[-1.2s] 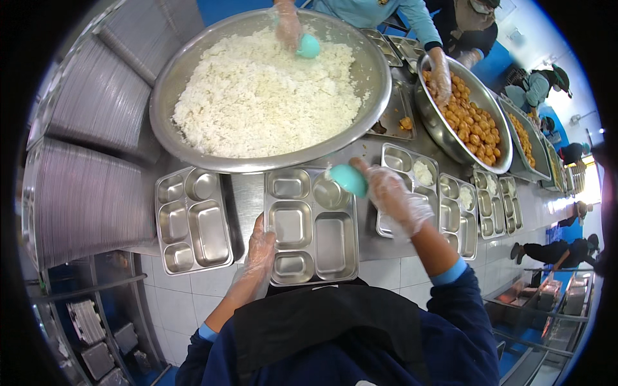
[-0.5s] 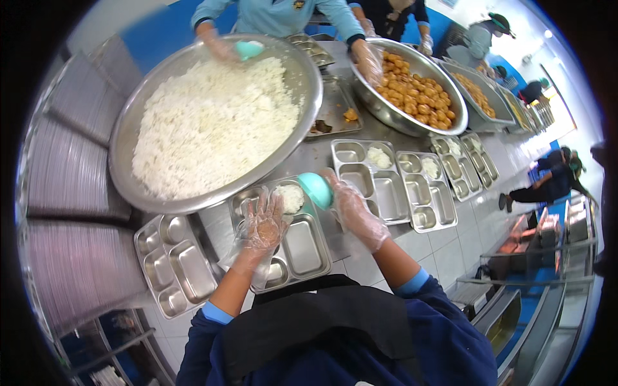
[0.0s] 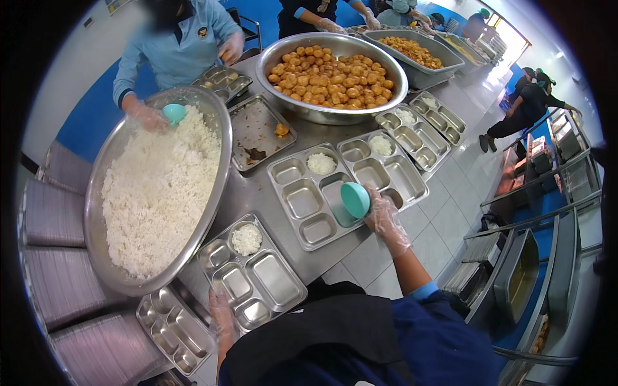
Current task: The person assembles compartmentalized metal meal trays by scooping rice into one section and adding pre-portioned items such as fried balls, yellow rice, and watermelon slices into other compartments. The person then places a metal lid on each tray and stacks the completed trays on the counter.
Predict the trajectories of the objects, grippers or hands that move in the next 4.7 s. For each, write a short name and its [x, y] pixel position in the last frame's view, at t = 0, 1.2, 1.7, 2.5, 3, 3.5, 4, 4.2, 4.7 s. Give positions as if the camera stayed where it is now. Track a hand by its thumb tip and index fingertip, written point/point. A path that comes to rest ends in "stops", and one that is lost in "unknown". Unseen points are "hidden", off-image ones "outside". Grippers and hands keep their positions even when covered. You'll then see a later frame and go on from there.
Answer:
teal plastic rice scoop: [355, 200] [248, 174] [148, 243] [185, 202] [267, 221] [273, 224] [229, 184] [184, 206] [259, 191]
steel compartment meal tray: [252, 273] [336, 190] stops
steel compartment meal tray: [176, 329] [176, 329] [186, 320] [212, 320] [269, 265] [271, 261] [269, 257] [267, 261] [276, 253]
steel compartment meal tray: [383, 171] [420, 130] stops
left hand: [221, 289]/[211, 284] [187, 325]/[174, 319] [171, 342]/[171, 348] [200, 348]/[197, 344] [245, 286]/[242, 283] [245, 280]/[242, 278] [242, 276]/[231, 268] [197, 304]/[186, 301] [250, 272]/[242, 263]
right hand: [367, 212]/[369, 186] [256, 174]/[244, 153] [151, 230]/[137, 232] [204, 214]/[212, 208] [283, 213]/[269, 201] [291, 204]/[268, 201] [266, 174]/[245, 154] [198, 175]/[175, 184] [282, 191]/[263, 165]

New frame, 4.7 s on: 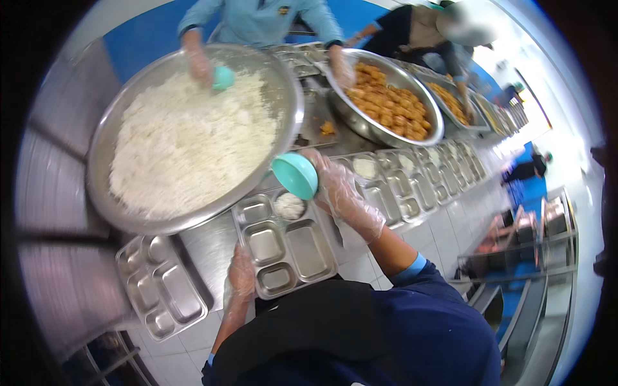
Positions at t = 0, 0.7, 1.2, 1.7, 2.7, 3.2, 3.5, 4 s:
teal plastic rice scoop: [295, 176] [432, 185] [298, 127] [142, 175] [187, 182] [257, 207] [264, 202] [219, 141]
steel compartment meal tray: [367, 190] [388, 190] [363, 208] stops
steel compartment meal tray: [284, 239] [331, 209] [329, 198] stops
steel compartment meal tray: [161, 285] [161, 285] [161, 285] [157, 273] [183, 287] [247, 256] [249, 250] [245, 250]
steel compartment meal tray: [406, 183] [418, 176] hidden hidden hidden [419, 183] [419, 183] hidden
left hand: [246, 249]/[239, 238] [305, 217]/[298, 203] [171, 270]/[159, 264] [138, 307]/[134, 309] [179, 336]/[175, 332] [229, 301]/[224, 297] [230, 289]/[225, 284] [145, 298]/[133, 297]
right hand: [314, 184]/[309, 154] [421, 194]/[418, 194] [308, 132]/[295, 118] [154, 169]/[139, 160] [200, 178]/[194, 175] [282, 187]/[257, 179] [293, 185]/[269, 183] [242, 126]/[219, 116]

